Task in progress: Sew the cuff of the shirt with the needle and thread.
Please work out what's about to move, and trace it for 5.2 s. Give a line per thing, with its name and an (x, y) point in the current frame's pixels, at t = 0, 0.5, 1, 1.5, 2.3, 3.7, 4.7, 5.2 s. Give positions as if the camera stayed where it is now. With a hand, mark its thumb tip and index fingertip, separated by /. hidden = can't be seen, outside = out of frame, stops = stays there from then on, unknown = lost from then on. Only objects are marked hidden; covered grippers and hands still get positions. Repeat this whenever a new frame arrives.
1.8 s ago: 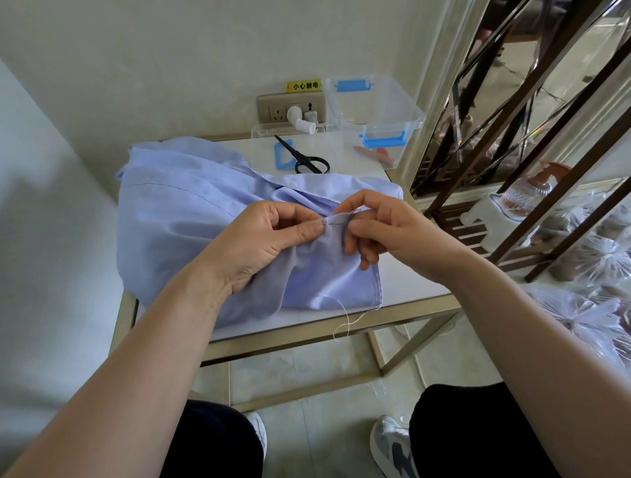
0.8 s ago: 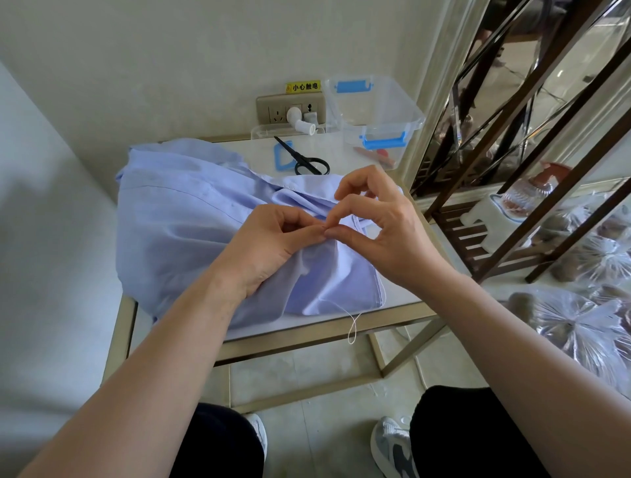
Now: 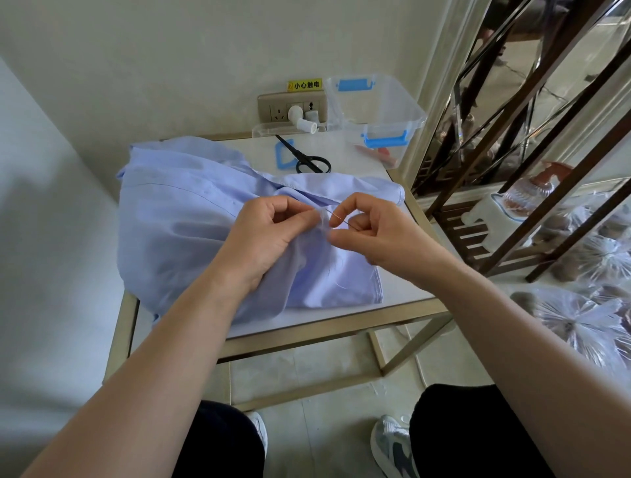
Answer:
sewing needle with white thread: (341, 223) (343, 220) (348, 210) (347, 212) (346, 210) (327, 264) (336, 221) (336, 220)
left hand: (318, 213)/(320, 219) (323, 217)/(326, 224) (320, 215)/(323, 223) (324, 218)/(327, 224) (320, 214)/(322, 221) (316, 211)/(322, 217) (323, 218)/(331, 228) (320, 216)/(326, 227)
right hand: (330, 232)/(335, 231) (336, 223)/(342, 232) (338, 219)/(345, 231) (327, 223)/(340, 222) (328, 233)/(341, 230) (331, 289)/(335, 290) (326, 227)/(335, 238) (333, 228)/(337, 237)

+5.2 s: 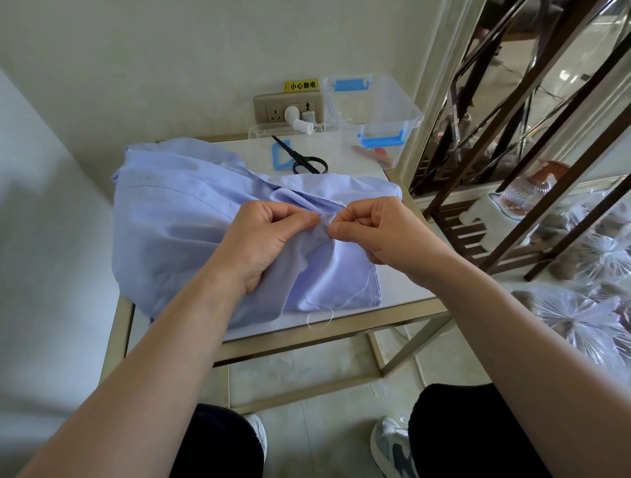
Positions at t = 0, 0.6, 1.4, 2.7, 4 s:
sewing needle with white thread: (333, 221) (330, 236) (376, 190) (320, 219) (373, 250)
left hand: (317, 217)/(323, 228) (311, 211)/(317, 220) (302, 207)/(311, 214) (307, 214)/(308, 215) (269, 234)/(288, 236)
right hand: (330, 229)/(335, 238) (325, 249)/(338, 260) (358, 198)/(355, 215) (298, 230)/(316, 229) (358, 209)/(349, 219)

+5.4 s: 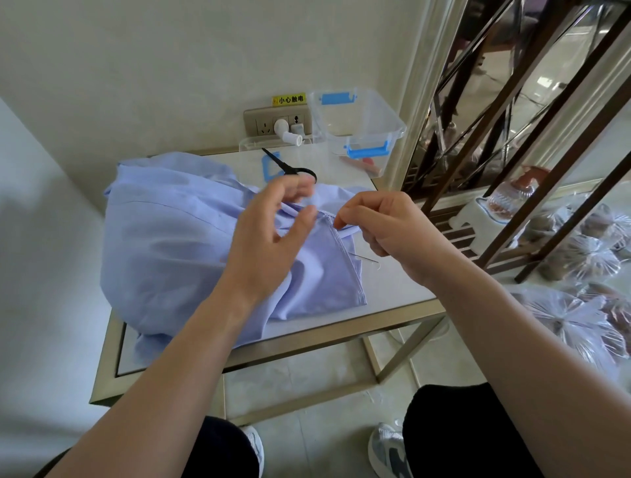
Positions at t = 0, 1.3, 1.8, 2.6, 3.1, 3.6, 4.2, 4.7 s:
light blue shirt: (208, 225) (208, 225) (208, 225) (208, 225) (208, 225) (192, 229) (201, 224) (202, 224)
sewing needle with white thread: (363, 258) (385, 260) (394, 279) (372, 231) (359, 204) (340, 215) (357, 209) (342, 229)
left hand: (313, 205)/(313, 189) (304, 221)/(306, 232) (321, 219)/(323, 194) (293, 223)/(296, 233) (259, 208)/(273, 227) (289, 246)/(291, 249) (305, 227)/(305, 231) (304, 224)/(312, 234)
right hand: (343, 214)/(336, 228) (344, 225)/(342, 238) (341, 224)/(341, 239) (369, 191)/(395, 197) (352, 211)/(345, 203) (326, 223)/(330, 235) (342, 227)/(339, 236) (302, 237)/(327, 242)

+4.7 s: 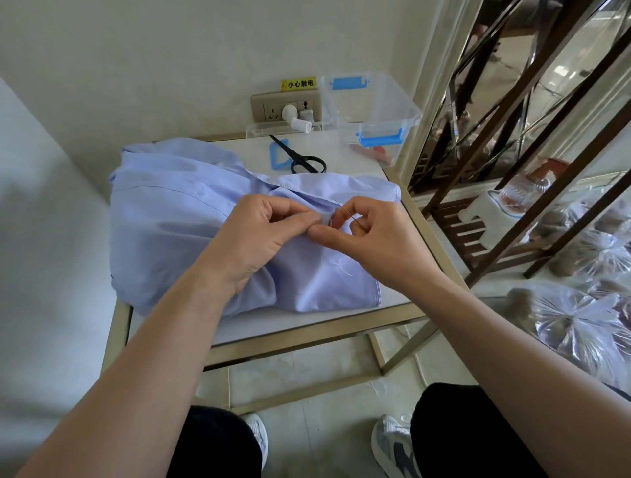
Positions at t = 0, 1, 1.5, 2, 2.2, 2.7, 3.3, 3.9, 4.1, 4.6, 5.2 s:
sewing needle with white thread: (355, 221) (332, 215) (331, 220) (331, 221) (335, 226) (333, 226) (335, 230) (332, 223) (333, 224) (333, 225) (319, 216)
left hand: (315, 215)/(323, 225) (311, 208)/(315, 213) (310, 207)/(315, 210) (311, 211)/(317, 214) (316, 218)/(323, 218) (317, 223)/(320, 223) (324, 226)/(320, 229) (316, 220)/(323, 224) (317, 223)/(324, 227) (318, 223)/(325, 227) (319, 216)/(324, 220)
right hand: (313, 228)/(338, 233) (343, 214)/(325, 208) (345, 219)/(323, 215) (345, 223)/(322, 214) (352, 234)/(321, 193) (349, 232)/(333, 227) (348, 235)/(335, 233) (346, 224)/(338, 228) (345, 226)/(337, 229) (345, 227)/(340, 231) (341, 217)/(332, 214)

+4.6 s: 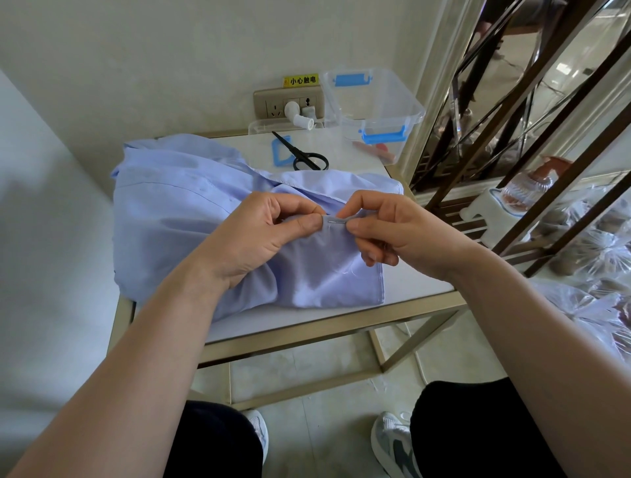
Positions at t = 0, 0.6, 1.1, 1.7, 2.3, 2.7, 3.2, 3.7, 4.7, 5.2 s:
sewing needle with white thread: (335, 222) (322, 213) (323, 217) (319, 216) (342, 318) (337, 214) (322, 315) (329, 216) (346, 207) (351, 209)
left hand: (321, 220)/(328, 224) (322, 213)/(327, 216) (325, 213)/(329, 219) (327, 215)/(330, 225) (300, 197)/(307, 207) (306, 202)/(314, 208) (296, 196)/(301, 209) (309, 204)/(316, 210) (309, 228)/(299, 218) (286, 283)/(277, 257)
right hand: (348, 224)/(343, 227) (344, 214)/(335, 211) (326, 216)/(327, 207) (326, 214)/(328, 214) (346, 332)/(347, 339) (313, 221)/(329, 222) (324, 329)/(326, 323) (306, 216)/(322, 222) (331, 215)/(341, 222) (336, 215)/(343, 222)

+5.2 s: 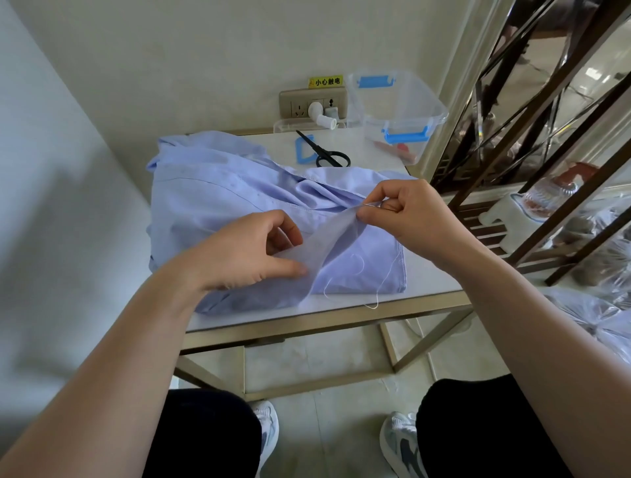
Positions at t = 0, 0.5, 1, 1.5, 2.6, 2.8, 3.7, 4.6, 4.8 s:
light blue shirt: (243, 202) (241, 204) (234, 183) (236, 194) (234, 204) stops
sewing needle with white thread: (374, 204) (383, 208) (382, 205) (379, 207) (379, 216) (368, 213) (360, 189) (349, 213) (349, 215)
left hand: (309, 271)/(301, 247) (280, 259)/(275, 249) (259, 217)/(277, 221) (295, 241)/(279, 241) (324, 214)/(321, 226) (315, 211)/(332, 215) (326, 211)/(327, 215) (324, 209)/(332, 209) (326, 209)/(333, 210)
right hand: (358, 209)/(366, 216) (364, 213)/(371, 221) (366, 209)/(373, 217) (363, 213)/(371, 221) (356, 222)/(371, 234) (351, 219)/(363, 231) (381, 199)/(361, 188) (367, 213)/(342, 214) (366, 214)/(341, 216)

